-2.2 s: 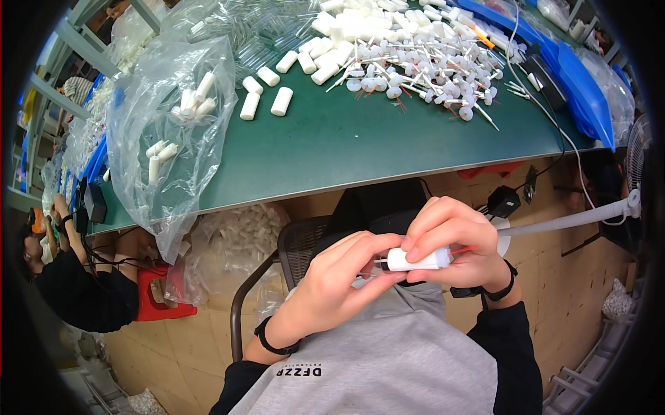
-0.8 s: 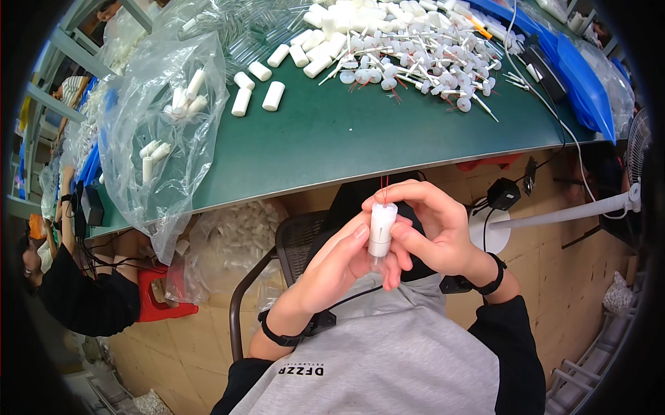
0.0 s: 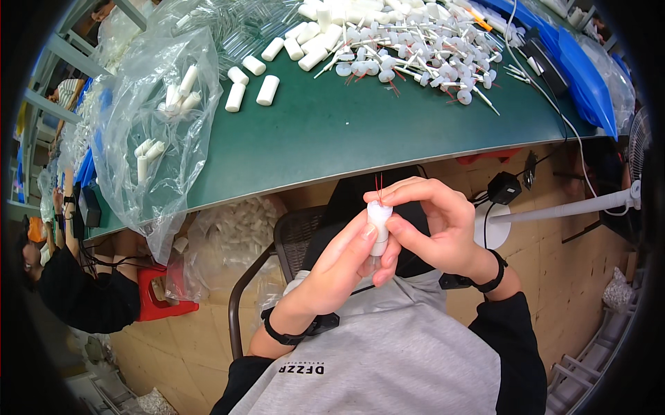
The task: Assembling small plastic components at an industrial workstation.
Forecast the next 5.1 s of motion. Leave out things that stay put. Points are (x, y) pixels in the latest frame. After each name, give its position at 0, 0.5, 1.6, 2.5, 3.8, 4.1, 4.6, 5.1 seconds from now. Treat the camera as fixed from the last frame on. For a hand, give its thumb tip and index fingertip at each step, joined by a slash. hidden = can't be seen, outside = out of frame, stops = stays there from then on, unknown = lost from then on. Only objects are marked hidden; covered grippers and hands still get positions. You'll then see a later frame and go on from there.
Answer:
white cylinder assembly with red-wired cap: (378, 227) (367, 234) (360, 238) (350, 238) (325, 233) (320, 225) (320, 229) (352, 202)
left hand: (369, 225)/(401, 222) (360, 230)/(388, 214) (344, 227)/(378, 222) (344, 220)/(370, 209) (316, 210)/(331, 213) (309, 202)/(328, 211) (319, 217)/(326, 213) (348, 197)/(376, 193)
right hand: (391, 220)/(385, 198) (381, 235)/(378, 219) (376, 234)/(375, 220) (369, 246)/(364, 226) (392, 205)/(384, 198) (390, 207)/(382, 199) (387, 209)/(380, 203) (360, 211)/(351, 202)

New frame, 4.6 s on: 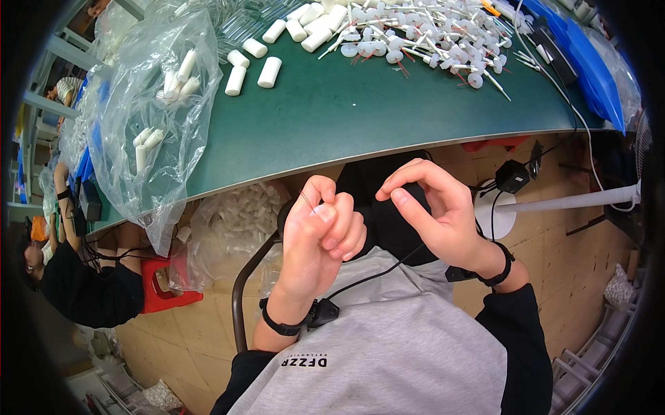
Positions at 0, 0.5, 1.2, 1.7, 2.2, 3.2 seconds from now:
white cylinder assembly with red-wired cap: (326, 216) (359, 188) (370, 183) (362, 176) (362, 172) (344, 191)
left hand: (325, 203)/(332, 199) (356, 182)/(384, 178) (375, 182)/(391, 196) (370, 168)/(385, 182) (364, 170)/(380, 180) (349, 192)/(367, 191)
right hand: (396, 195)/(389, 189) (368, 197)/(358, 188) (357, 203)/(354, 182) (352, 191)/(346, 187) (345, 169)/(343, 185) (343, 204)/(338, 195)

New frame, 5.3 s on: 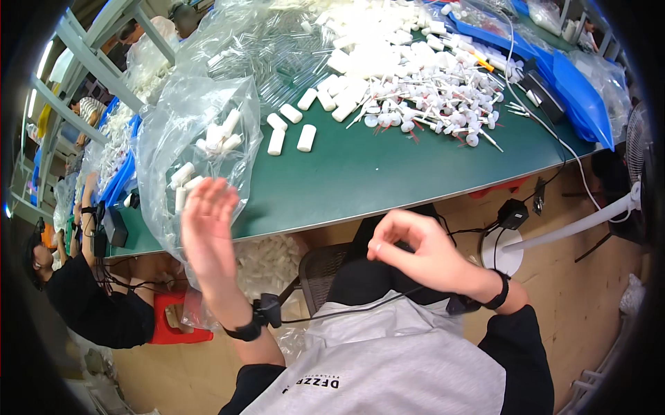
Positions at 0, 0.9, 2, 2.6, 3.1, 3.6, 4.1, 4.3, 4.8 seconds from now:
white cylindrical sleeve: (326, 100) (326, 100) (319, 90) (358, 202) (364, 233) (376, 244) (381, 249) (387, 254) (391, 256)
round cap with white stem and red wires: hidden (424, 125) (313, 95) (357, 186) (404, 224) (407, 239) (398, 249) (390, 247) (391, 242)
left hand: (196, 201)/(210, 180) (317, 204)/(315, 191) (316, 204)/(315, 189) (355, 213)/(349, 189) (356, 240)/(364, 208) (375, 251)/(377, 222) (382, 253)/(377, 227) (386, 256)/(384, 230) (389, 259)/(389, 233)
right hand: (375, 243)/(377, 244) (418, 130)/(429, 121) (317, 97)/(326, 95) (372, 181)/(361, 186) (415, 234)/(405, 207) (413, 239)/(401, 226) (400, 250)/(395, 232) (391, 253)/(392, 233) (392, 250)/(397, 229)

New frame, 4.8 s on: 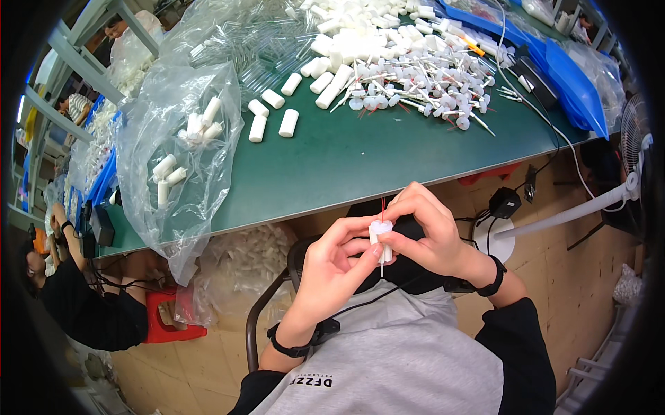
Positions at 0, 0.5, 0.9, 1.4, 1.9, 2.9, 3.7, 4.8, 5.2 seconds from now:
white cylindrical sleeve: (381, 244) (373, 236) (367, 235) (365, 233) (370, 234) (373, 234) (377, 238) (271, 71) (259, 82)
round cap with white stem and red wires: (381, 229) (375, 225) (379, 223) (377, 221) (381, 227) (394, 227) (398, 231) hidden hidden
left hand: (380, 247)/(379, 220) (374, 243)/(369, 214) (374, 243)/(363, 223) (371, 242)/(362, 227) (369, 242)/(368, 231) (371, 247)/(363, 223) (374, 247)/(370, 227) (327, 233)/(326, 206) (325, 234)/(324, 208)
right hand: (382, 238)/(387, 215) (386, 230)/(379, 213) (388, 230)/(389, 214) (384, 234)/(376, 206) (380, 244)/(374, 215) (385, 246)/(382, 217) (383, 250)/(379, 228) (261, 57)/(281, 61) (247, 76)/(267, 72)

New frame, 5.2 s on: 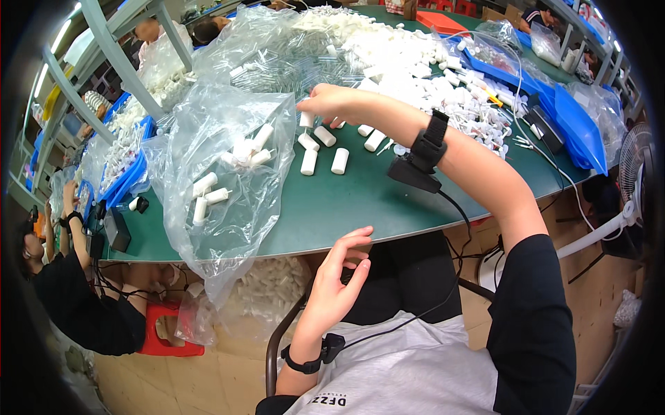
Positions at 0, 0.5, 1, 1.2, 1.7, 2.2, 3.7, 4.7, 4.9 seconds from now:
white cylindrical sleeve: (308, 116) (393, 222) (451, 272) (459, 270) (458, 280) (444, 287) (425, 284) (411, 285) (407, 287)
round cap with white stem and red wires: hidden (394, 196) (460, 258) (475, 265) (477, 277) (461, 280) (430, 268) (413, 273) (409, 276)
clear tube: hidden (362, 211) (402, 256) (404, 273) (415, 302) (421, 298) (419, 305) hidden hidden
left hand: (367, 264)/(369, 241) (346, 244)/(361, 232) (396, 257)/(403, 246) (401, 263)/(413, 249) (441, 297)/(437, 276) (436, 298)/(428, 286) (418, 274)/(440, 279) (411, 279)/(423, 279) (408, 281)/(421, 282)
right hand: (297, 108)/(312, 107) (388, 198)/(377, 210) (451, 275)/(441, 261) (458, 285)/(458, 258) (457, 291)/(463, 268) (446, 296)/(447, 279) (440, 276)/(439, 262) (425, 283)/(426, 272) (421, 286)/(421, 277)

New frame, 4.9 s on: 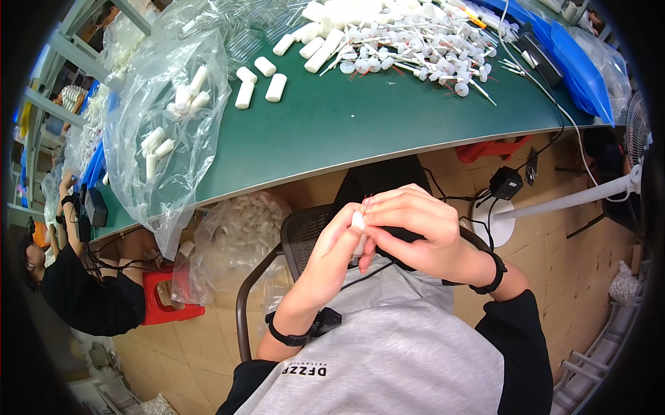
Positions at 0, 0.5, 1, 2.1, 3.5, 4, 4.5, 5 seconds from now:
white cylindrical sleeve: (357, 230) (352, 240) (353, 218) (367, 190) (362, 186) (355, 203) (358, 194) (366, 186)
round cap with white stem and red wires: (359, 217) (356, 221) (348, 197) (364, 183) (359, 162) (352, 191) (355, 183) (357, 180)
clear tube: hidden (348, 260) (359, 242) hidden (367, 203) hidden hidden hidden
left hand: (358, 222)/(378, 224) (348, 213)/(372, 215) (344, 203)/(373, 195) (375, 186)/(384, 194) (371, 169)/(381, 175) (362, 195)/(374, 200) (357, 188)/(380, 197) (363, 184)/(380, 187)
right hand: (375, 229)/(371, 217) (388, 221)/(379, 201) (392, 198)/(388, 186) (349, 210)/(349, 194) (337, 167)/(348, 189) (335, 218)/(336, 208) (340, 209)/(340, 200) (353, 197)/(349, 169)

